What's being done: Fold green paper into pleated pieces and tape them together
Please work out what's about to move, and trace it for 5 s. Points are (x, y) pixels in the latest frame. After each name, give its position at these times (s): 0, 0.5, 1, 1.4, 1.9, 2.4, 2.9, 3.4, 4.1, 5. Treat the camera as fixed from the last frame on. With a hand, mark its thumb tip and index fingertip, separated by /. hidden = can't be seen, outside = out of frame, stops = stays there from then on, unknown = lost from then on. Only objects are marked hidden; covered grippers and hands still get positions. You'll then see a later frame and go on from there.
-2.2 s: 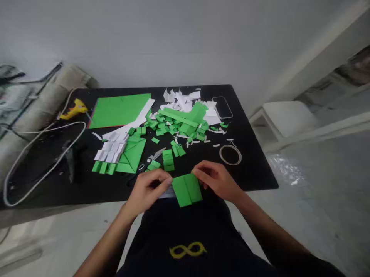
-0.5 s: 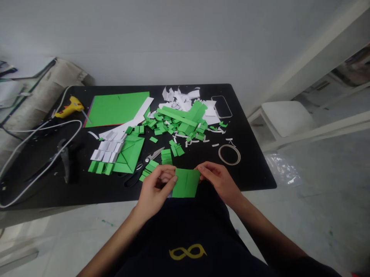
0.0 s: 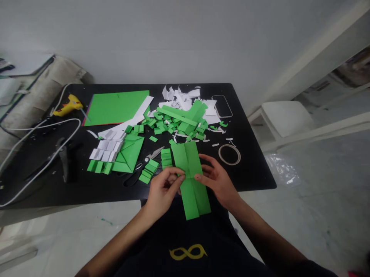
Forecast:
creased green paper rectangle: (191, 180) (203, 164) (201, 163) (197, 159) (193, 161) (188, 162) (185, 163) stops
pleated green paper strip: (166, 158) (166, 158) (171, 159) (187, 169) (185, 168) (182, 170) (182, 173) (184, 170) (185, 173) (184, 174)
left hand: (184, 177)/(183, 176) (168, 169)/(169, 161) (167, 167)/(169, 160) (191, 185)/(194, 178) (179, 178)/(184, 176) (174, 170)/(169, 155) (175, 174)/(171, 166) (175, 171)/(171, 168) (174, 174)/(174, 177) (172, 173)/(176, 172)
right hand: (193, 178)/(196, 158) (199, 162)/(201, 156) (202, 158)/(202, 152) (192, 164)/(195, 158) (182, 181)/(188, 162) (183, 176)/(184, 164) (186, 171)/(196, 152) (184, 175)/(190, 165) (185, 176)/(189, 171) (186, 175)/(190, 174)

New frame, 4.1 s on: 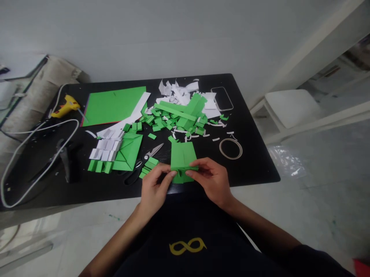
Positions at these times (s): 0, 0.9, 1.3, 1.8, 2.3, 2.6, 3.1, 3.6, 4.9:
creased green paper rectangle: (183, 159) (183, 161) (185, 182) (186, 185) (187, 190) (184, 191) (184, 191) (184, 190) (185, 187)
right hand: (184, 173)/(189, 167) (186, 172)/(190, 170) (186, 172)/(187, 170) (186, 174)/(186, 171) (183, 172)/(184, 171) (185, 174)/(183, 172) (195, 189)/(184, 172) (195, 185)/(185, 173) (189, 175)/(186, 171)

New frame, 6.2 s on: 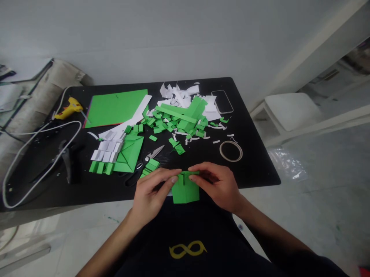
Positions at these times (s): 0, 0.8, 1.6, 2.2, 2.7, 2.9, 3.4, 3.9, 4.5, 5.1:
right hand: (189, 177)/(187, 173) (190, 178)/(187, 180) (188, 180)/(184, 181) (192, 182)/(184, 180) (190, 181)/(183, 171) (188, 178)/(185, 171) (187, 180)/(185, 174) (188, 178)/(187, 178) (196, 189)/(186, 179) (194, 190)/(185, 177)

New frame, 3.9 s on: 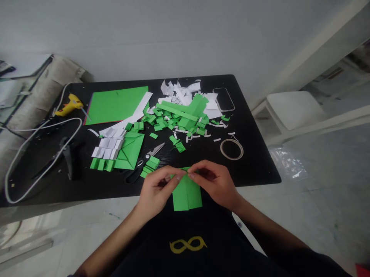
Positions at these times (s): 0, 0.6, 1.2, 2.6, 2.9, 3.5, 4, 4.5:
creased green paper rectangle: (187, 192) (185, 192) (184, 191) (184, 192) (185, 192) (185, 186) (183, 185) (186, 183)
pleated green paper strip: hidden (185, 169) (185, 168) (186, 170) (185, 169) (188, 163) (182, 158) (174, 151)
left hand: (180, 176)/(185, 177) (178, 174)/(182, 173) (178, 173)/(181, 172) (179, 190)/(184, 175) (181, 184)/(182, 175) (178, 176)/(172, 185) (162, 188)/(174, 165) (165, 160)/(171, 158)
right hand: (188, 175)/(187, 175) (197, 187)/(187, 176) (194, 187)/(186, 175) (183, 186)/(185, 180) (183, 187)/(185, 182) (186, 180)/(187, 176) (191, 180)/(187, 180) (193, 178)/(187, 166)

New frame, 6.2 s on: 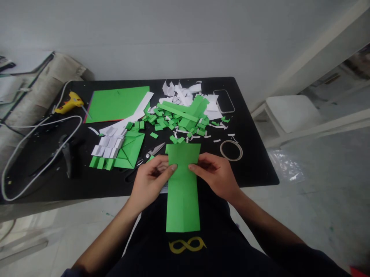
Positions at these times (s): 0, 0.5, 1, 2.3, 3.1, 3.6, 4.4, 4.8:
creased green paper rectangle: (183, 187) (182, 196) (181, 185) (182, 182) (180, 183) (182, 184) (194, 183) (202, 172)
left hand: (176, 166)/(177, 164) (168, 169)/(180, 175) (178, 179)/(172, 164) (172, 169)/(171, 170) (173, 170)/(173, 172) (173, 170)/(176, 169) (176, 175)/(175, 180) (170, 156)/(174, 144)
right hand: (187, 168)/(189, 165) (192, 169)/(186, 162) (186, 176)/(186, 169) (181, 182)/(185, 168) (179, 179)/(179, 177) (181, 178)/(183, 177) (186, 171)/(190, 173) (204, 162)/(204, 163)

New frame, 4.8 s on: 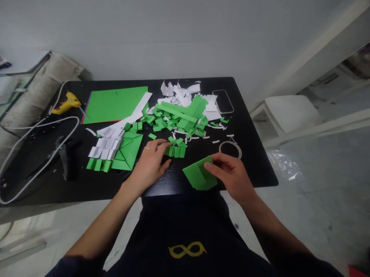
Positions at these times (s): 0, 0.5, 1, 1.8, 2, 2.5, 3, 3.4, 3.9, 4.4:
creased green paper rectangle: (201, 174) (195, 168) (189, 156) (176, 150) (176, 149) (172, 148) (176, 149) (175, 148) (178, 158) (179, 159)
pleated green paper strip: (175, 152) (167, 158) (181, 172) (181, 173) (180, 172) (179, 176) (179, 177) (179, 176) (180, 175) (178, 172)
left hand: (169, 157)/(173, 145) (168, 162)/(166, 149) (175, 182)/(173, 161) (174, 179)/(180, 164) (173, 177)/(178, 165) (174, 178)/(172, 170) (175, 177)/(171, 175) (175, 178)/(172, 174) (181, 173)/(178, 172) (175, 171)/(170, 172)
right hand: (203, 164)/(203, 165) (205, 174)/(202, 179) (199, 170)/(193, 173) (191, 170)/(188, 159) (187, 174)/(190, 159) (190, 174)/(197, 160) (185, 176)/(189, 163) (185, 176)/(189, 164) (182, 171)/(187, 159) (188, 162)/(188, 157)

